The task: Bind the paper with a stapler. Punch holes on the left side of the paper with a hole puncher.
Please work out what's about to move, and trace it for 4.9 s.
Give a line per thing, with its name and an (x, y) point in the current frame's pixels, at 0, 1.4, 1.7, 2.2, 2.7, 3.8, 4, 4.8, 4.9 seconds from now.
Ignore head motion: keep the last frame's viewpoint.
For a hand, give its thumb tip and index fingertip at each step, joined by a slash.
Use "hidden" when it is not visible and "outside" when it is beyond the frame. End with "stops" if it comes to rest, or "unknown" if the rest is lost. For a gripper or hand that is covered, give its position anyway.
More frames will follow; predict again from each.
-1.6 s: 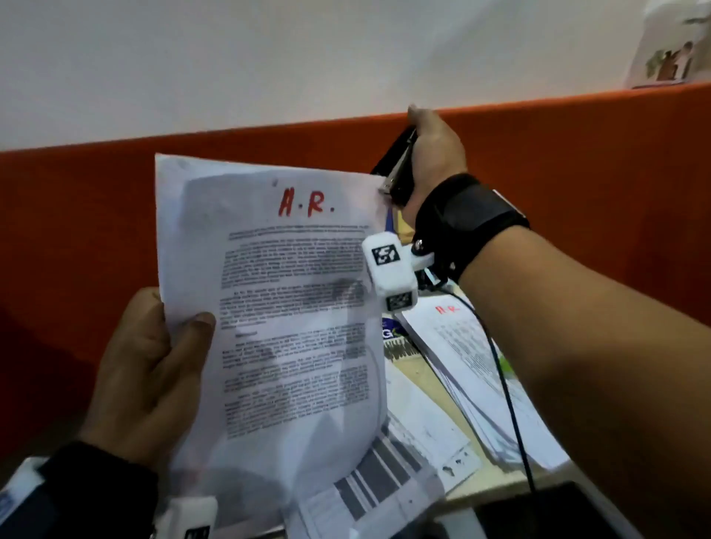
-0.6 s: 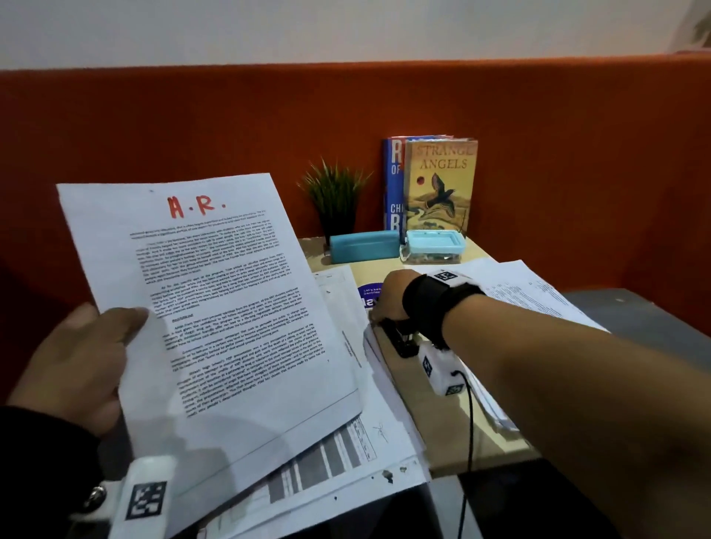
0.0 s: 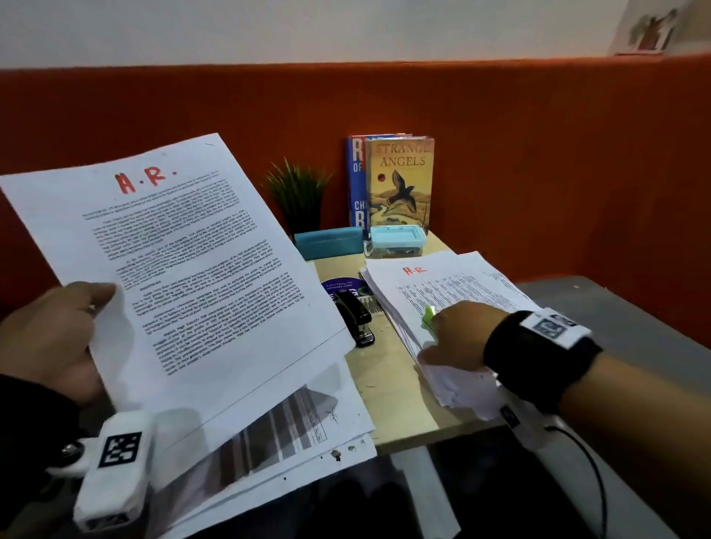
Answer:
paper set marked H.R.: (189, 289) (477, 269) (470, 311) (412, 331) stops
green staple remover: (429, 319) (388, 365) (388, 365) (384, 364) (398, 291) (282, 339) (275, 383) (255, 394) (253, 395)
IT paper set with orange highlights: (289, 428) (289, 428) (289, 428) (181, 410) (184, 361) (209, 382) (208, 362) (192, 359) (196, 358)
left hand: (118, 284)/(146, 292) (265, 305)/(246, 330) (231, 395)/(204, 389) (167, 371)/(156, 376) (187, 341)/(187, 340) (237, 383)/(252, 362) (238, 383)/(251, 358) (219, 382)/(252, 368) (223, 382)/(254, 370)
right hand: (423, 348)/(453, 345) (537, 291)/(518, 274) (515, 315)/(550, 305) (378, 385)/(373, 349) (397, 295)/(385, 285) (261, 368)/(263, 349) (256, 416)/(259, 375) (240, 414)/(253, 383) (238, 413)/(251, 385)

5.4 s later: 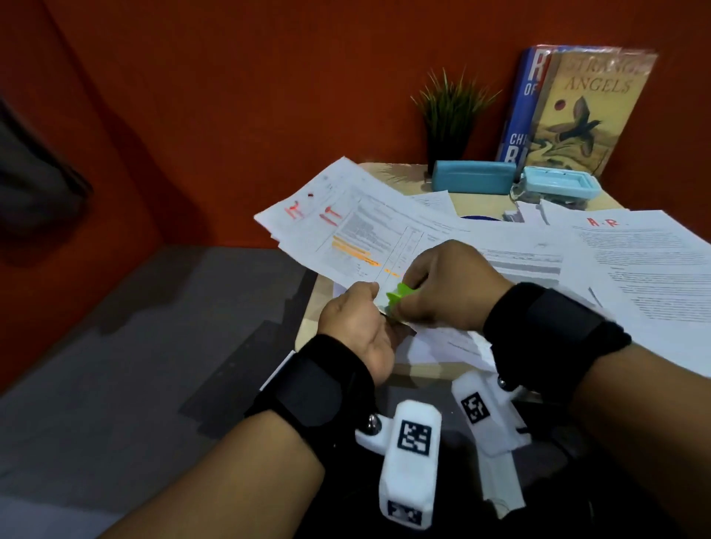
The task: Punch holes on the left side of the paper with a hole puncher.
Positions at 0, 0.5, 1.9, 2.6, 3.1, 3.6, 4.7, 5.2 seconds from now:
green staple remover: (401, 296) (401, 284) (389, 284) (388, 293) (412, 271) (396, 276) (394, 273) (422, 244)
IT paper set with orange highlights: (417, 239) (411, 223) (375, 251) (375, 247) (385, 246) (377, 246) (375, 251) (393, 260)
left hand: (379, 289)/(391, 275) (385, 278)/(412, 271) (378, 280)/(396, 280) (385, 279)/(406, 270) (382, 279)/(389, 261) (366, 272)/(388, 261) (375, 280)/(392, 266) (374, 273)/(398, 258)
right hand: (395, 309)/(411, 300) (388, 309)/(387, 277) (386, 293)/(401, 283) (380, 313)/(372, 283) (397, 292)/(397, 265) (386, 298)/(402, 281) (389, 278)/(395, 268) (413, 242)/(412, 245)

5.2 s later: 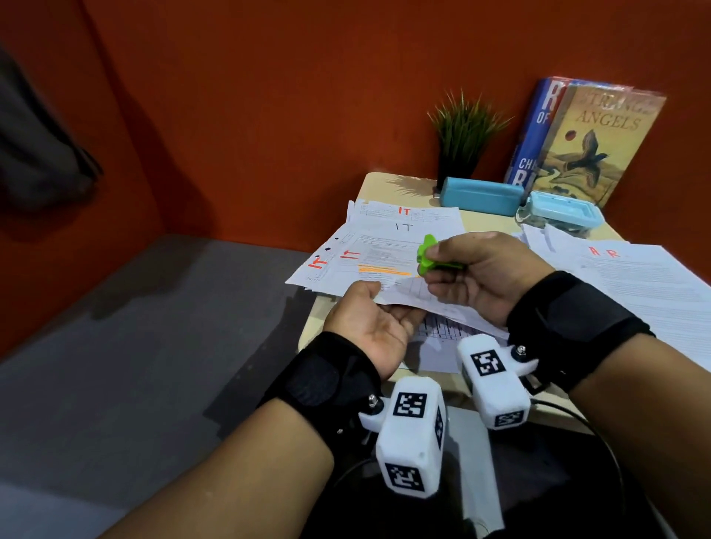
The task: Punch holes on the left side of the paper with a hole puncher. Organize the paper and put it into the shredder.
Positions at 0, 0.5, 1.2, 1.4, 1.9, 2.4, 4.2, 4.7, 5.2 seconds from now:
green staple remover: (434, 257) (408, 310) (461, 304) (468, 289) (470, 339) (476, 352) stops
IT paper set with orange highlights: (405, 270) (396, 265) (459, 273) stops
removed metal staples: hidden (378, 345) (374, 322) (375, 313) (362, 315) (375, 312) hidden hidden hidden
left hand: (382, 281)/(407, 268) (386, 301)/(427, 305) (374, 268)/(438, 292) (372, 259)/(436, 282) (364, 263)/(418, 281) (363, 258)/(420, 277) unknown
right hand: (424, 254)/(423, 256) (406, 333)/(387, 298) (437, 330)/(458, 312) (445, 309)/(454, 283) (459, 354)/(460, 318) (464, 346)/(460, 283) unknown

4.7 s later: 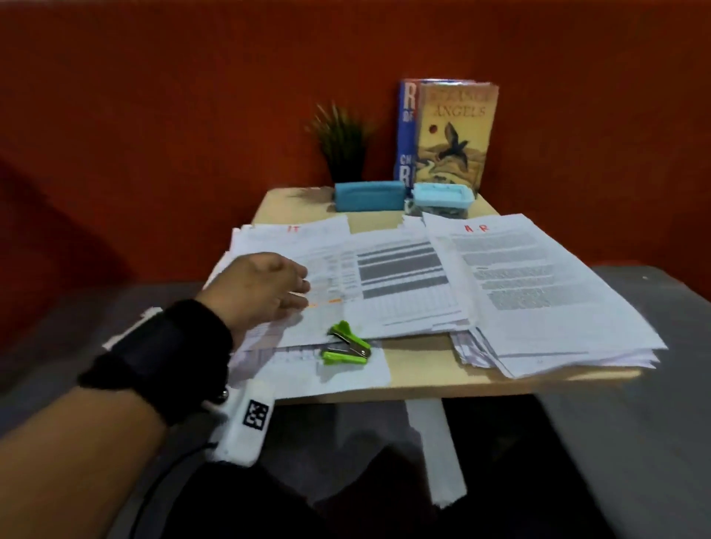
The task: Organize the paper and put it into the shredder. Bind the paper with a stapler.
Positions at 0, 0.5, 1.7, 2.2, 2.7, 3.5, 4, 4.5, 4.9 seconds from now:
IT paper set with orange highlights: (355, 283) (355, 283) (339, 281) (264, 181) (259, 112) (283, 179) (281, 188) (297, 195) (294, 198)
left hand: (296, 278)/(306, 281) (232, 300)/(218, 315) (218, 315)/(231, 312) (255, 180)/(268, 227) (175, 92)/(179, 48) (185, 113)/(193, 102) (191, 118)/(198, 98) (223, 159)/(223, 138) (224, 179)/(224, 157)

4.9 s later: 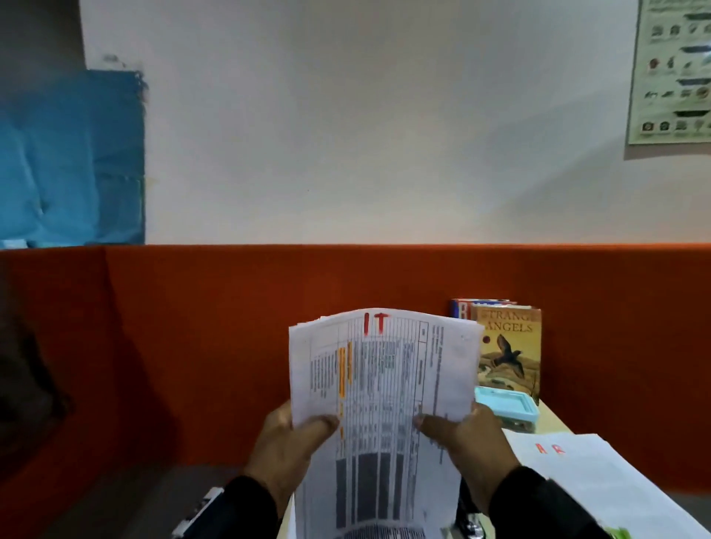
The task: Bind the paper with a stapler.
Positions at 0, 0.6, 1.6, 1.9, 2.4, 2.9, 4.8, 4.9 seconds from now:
black stapler: (469, 520) (469, 520) (469, 520) (462, 476) (538, 261) (498, 283) hidden hidden
IT paper set with orange highlights: (380, 422) (373, 408) (347, 405) (330, 404) (365, 416) (377, 416) (376, 388) (410, 397)
left hand: (334, 414)/(337, 396) (323, 388)/(324, 385) (308, 388)/(314, 372) (303, 389)/(313, 372) (320, 390)/(328, 376) (321, 390)/(331, 381) (316, 369)/(329, 370) (343, 371)/(366, 365)
right hand: (410, 412)/(418, 395) (548, 463)/(548, 438) (452, 449)/(465, 449) (455, 459)/(471, 463) (561, 204)/(559, 216) (510, 227)/(505, 247) (453, 395)/(440, 378) (509, 403)/(488, 380)

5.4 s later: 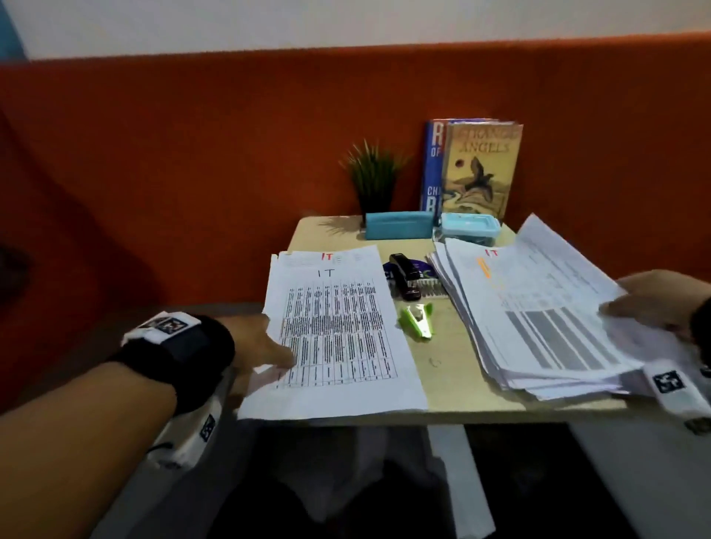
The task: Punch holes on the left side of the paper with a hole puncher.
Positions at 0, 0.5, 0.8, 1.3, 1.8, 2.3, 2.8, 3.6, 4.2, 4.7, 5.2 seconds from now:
green staple remover: (417, 321) (399, 315) (398, 300) (351, 347) (302, 331) (279, 337) (282, 337) (303, 307) (294, 320) (280, 329) (289, 325)
IT paper set with orange highlights: (533, 306) (482, 286) stops
IT paper set with dense text table: (331, 331) (296, 335) (252, 328) (294, 323) (275, 301) (269, 293) (256, 290) (293, 301) (283, 291) stops
left hand: (298, 360)/(270, 344) (264, 354)/(242, 347) (246, 342)/(253, 333) (282, 307)/(287, 321) (285, 324)/(291, 305) (287, 321)/(300, 309) (300, 325)/(296, 322) (310, 327)/(314, 321) (299, 316)/(327, 304) (301, 316)/(327, 309) (308, 321)/(316, 318)
right hand: (599, 307)/(609, 311) (398, 328)/(403, 301) (402, 301)/(401, 294) (368, 377)/(356, 348) (310, 350)/(311, 324) (292, 347)/(316, 335) (295, 347)/(316, 343) (325, 308)/(326, 308) (308, 334)/(312, 310) (298, 338)/(330, 327) (306, 330)/(318, 322)

